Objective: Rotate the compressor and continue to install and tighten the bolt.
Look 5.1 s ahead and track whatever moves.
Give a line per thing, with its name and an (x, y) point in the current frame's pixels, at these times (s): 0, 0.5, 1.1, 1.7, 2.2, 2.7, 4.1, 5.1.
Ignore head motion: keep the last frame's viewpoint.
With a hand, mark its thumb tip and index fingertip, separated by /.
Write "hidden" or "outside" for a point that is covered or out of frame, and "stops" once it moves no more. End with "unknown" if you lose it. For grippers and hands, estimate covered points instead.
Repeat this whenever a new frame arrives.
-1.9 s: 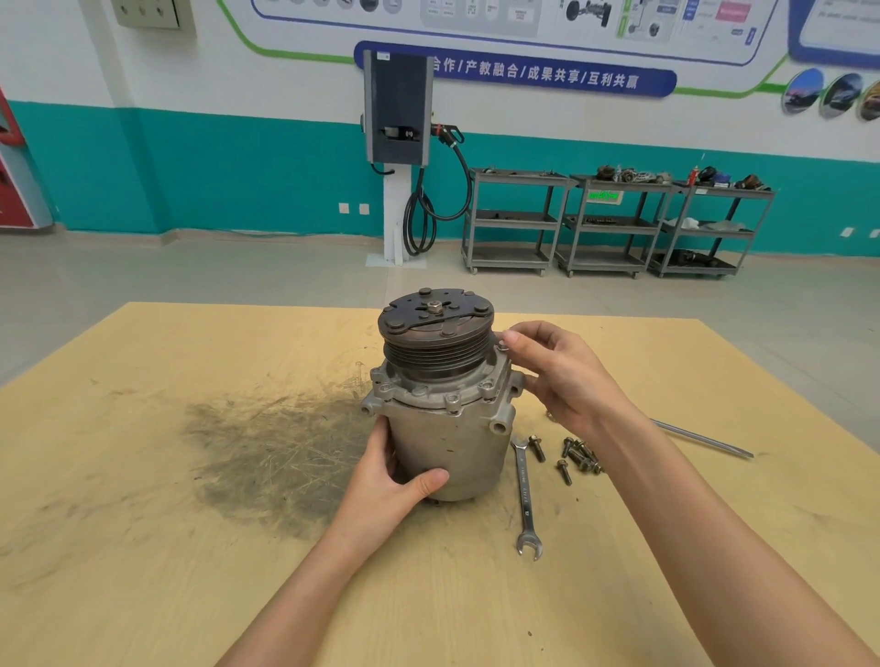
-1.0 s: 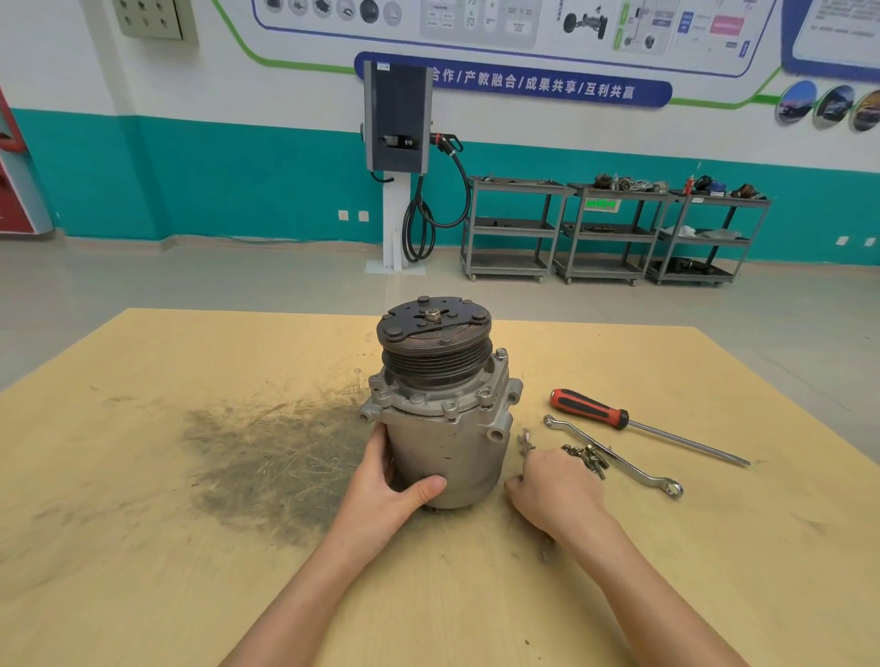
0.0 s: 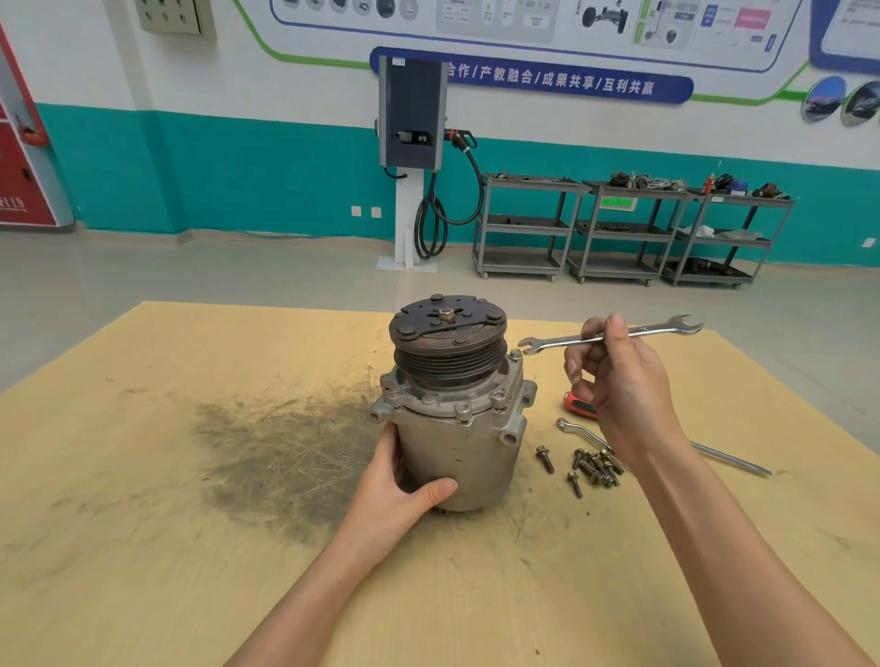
silver open-end wrench: (610, 336) (609, 355) (604, 364) (603, 364) (607, 359) (605, 368) (527, 520) (524, 519)
left hand: (460, 486)/(411, 412) (460, 486)/(411, 411) (465, 483)/(413, 410) (461, 486)/(412, 410) (460, 485)/(413, 409) (461, 485)/(413, 411) (460, 487)/(417, 412) (470, 488)/(429, 435)
right hand: (614, 312)/(581, 334) (600, 328)/(566, 351) (579, 341)/(558, 357) (585, 337)/(560, 356) (593, 334)/(562, 353) (583, 344)/(559, 361) (530, 495)/(509, 464) (525, 378)/(507, 350)

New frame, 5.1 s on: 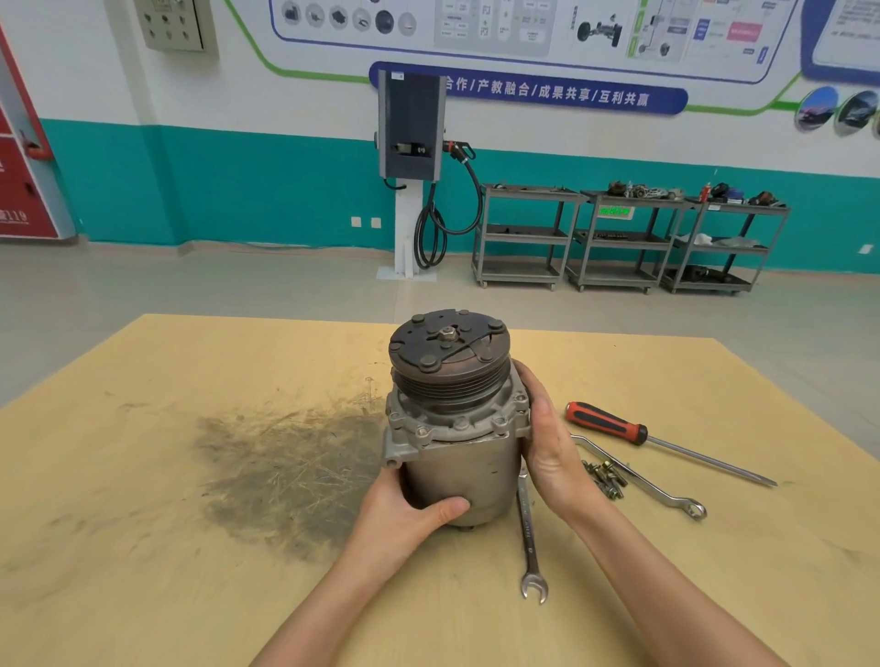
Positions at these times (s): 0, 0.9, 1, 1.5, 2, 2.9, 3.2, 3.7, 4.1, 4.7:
metal flange bolt: hidden hidden hidden hidden (587, 471) (524, 378) (522, 377) (522, 385) stops
right hand: (526, 391)/(507, 362) (584, 386)/(559, 377) (621, 407)/(602, 405) (591, 458)/(589, 445) (582, 459)/(584, 453) (529, 373)/(531, 372) (529, 380)/(525, 370) (523, 388)/(522, 380) (522, 387)/(515, 380) (514, 393)/(514, 386)

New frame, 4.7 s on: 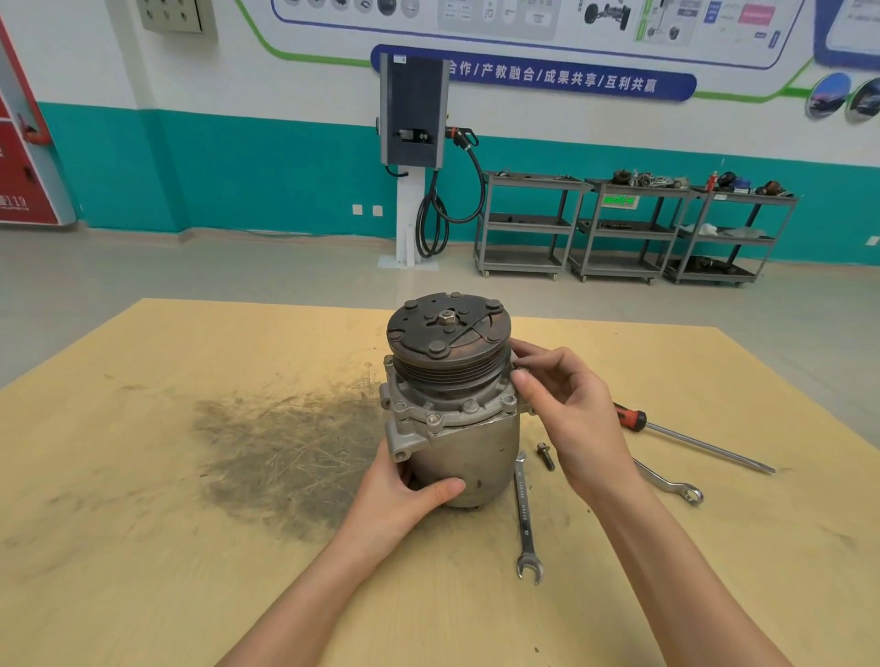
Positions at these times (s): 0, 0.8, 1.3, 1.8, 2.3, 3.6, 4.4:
silver open-end wrench: (524, 514) (524, 514) (524, 514) (524, 514) (524, 514) (536, 518) (647, 377)
right hand: (513, 377)/(513, 369) (522, 372)/(512, 364) (517, 372)/(511, 369) (514, 371)/(521, 370) (516, 371)/(511, 368) (512, 496)/(538, 503) (617, 349)/(616, 354)

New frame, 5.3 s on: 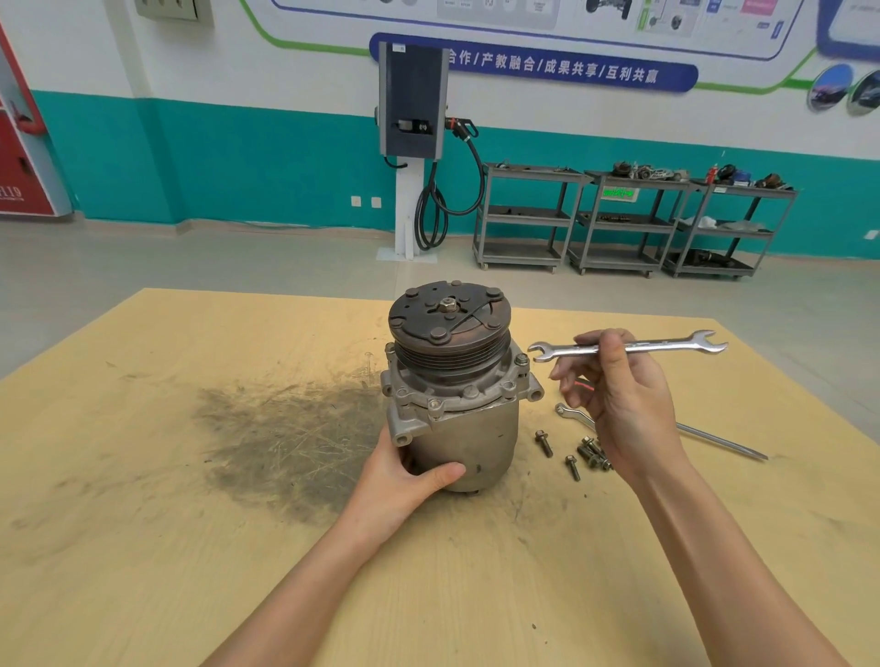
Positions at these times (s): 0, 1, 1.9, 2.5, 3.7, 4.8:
silver open-end wrench: (628, 347) (622, 380) (594, 413) (622, 343) (619, 368) (616, 355)
right hand: (606, 330)/(577, 343) (575, 352)/(564, 368) (551, 377)/(537, 376) (607, 323)/(573, 343) (590, 345)/(562, 359) (589, 336)/(560, 354)

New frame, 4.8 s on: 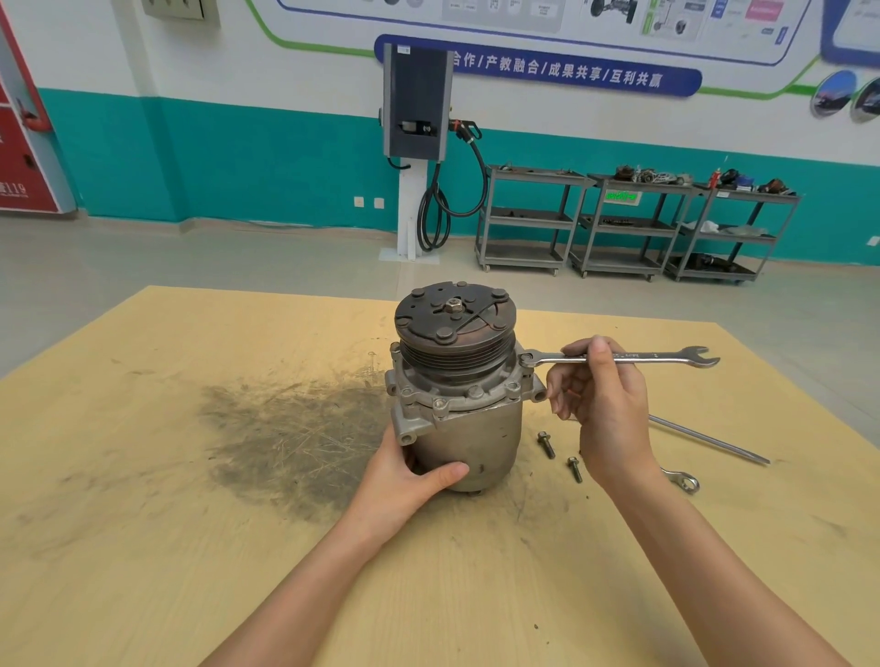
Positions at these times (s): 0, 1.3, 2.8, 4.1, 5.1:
silver open-end wrench: (622, 358) (617, 351) (617, 362) (524, 514) (523, 511)
left hand: (473, 469)/(430, 406) (474, 468)/(430, 408) (473, 467)/(430, 408) (470, 474)/(425, 394) (465, 476)/(377, 379)
right hand: (593, 339)/(564, 356) (590, 332)/(563, 352) (592, 340)/(562, 356) (531, 491)/(510, 464) (541, 365)/(525, 344)

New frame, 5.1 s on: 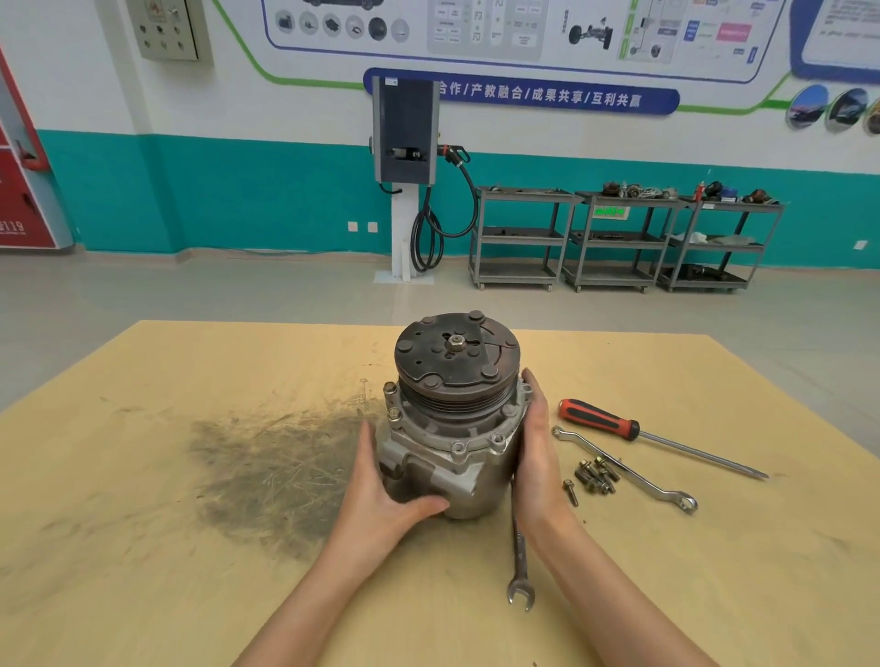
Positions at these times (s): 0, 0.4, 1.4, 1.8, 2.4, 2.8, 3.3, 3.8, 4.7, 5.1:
metal flange bolt: hidden hidden hidden hidden hidden hidden hidden (615, 482) (517, 363) (514, 371)
left hand: (455, 506)/(367, 409) (454, 500)/(379, 414) (441, 494)/(372, 413) stops
right hand: (526, 390)/(513, 368) (515, 384)/(484, 374) (597, 485)/(597, 476) (600, 482)/(597, 474) (603, 471)/(598, 470) (627, 500)/(636, 489) (630, 491)/(617, 484) (611, 484)/(609, 477) (523, 356)/(519, 351) (515, 367)/(509, 361)

